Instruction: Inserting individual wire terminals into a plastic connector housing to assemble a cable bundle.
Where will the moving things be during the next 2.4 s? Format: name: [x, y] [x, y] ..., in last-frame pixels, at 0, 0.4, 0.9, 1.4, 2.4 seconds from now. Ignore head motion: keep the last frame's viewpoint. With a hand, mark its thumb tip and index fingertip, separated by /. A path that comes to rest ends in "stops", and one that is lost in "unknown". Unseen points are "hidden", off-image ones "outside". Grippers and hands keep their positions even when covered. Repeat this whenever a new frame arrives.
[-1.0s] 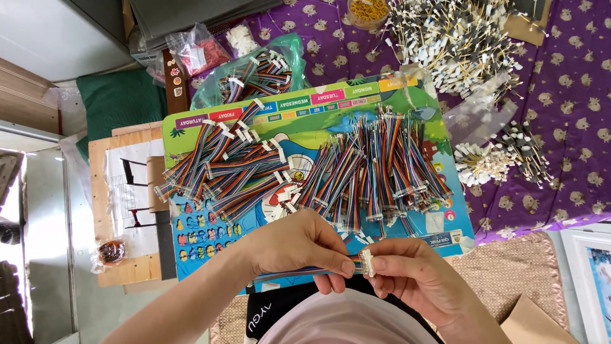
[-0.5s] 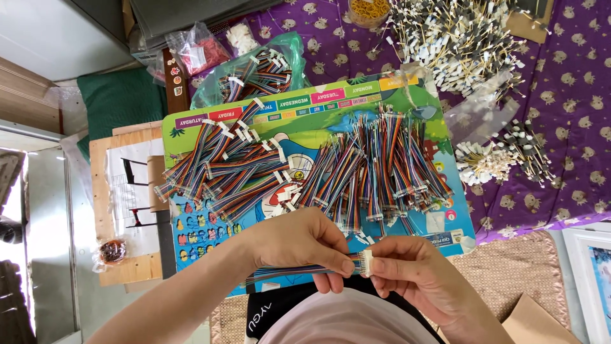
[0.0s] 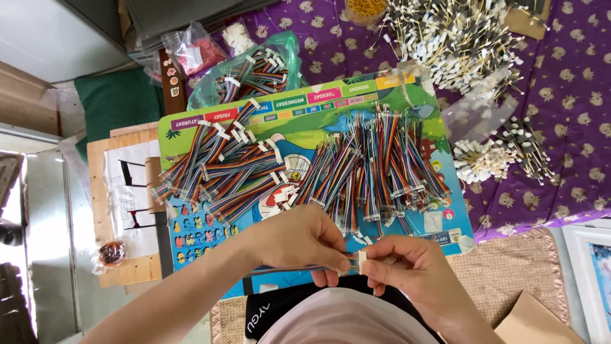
multicolored ribbon cable with white connector: [307, 268] [309, 258] [305, 259] [306, 264] [240, 171]
left hand: [348, 267]/[340, 276] [347, 253]/[342, 272] [347, 246]/[345, 264] [344, 257]/[333, 275] [263, 174]/[262, 156]
right hand: [361, 267]/[361, 264] [365, 255]/[361, 248] [359, 261]/[356, 250] [355, 262]/[357, 255] [373, 214]/[379, 219]

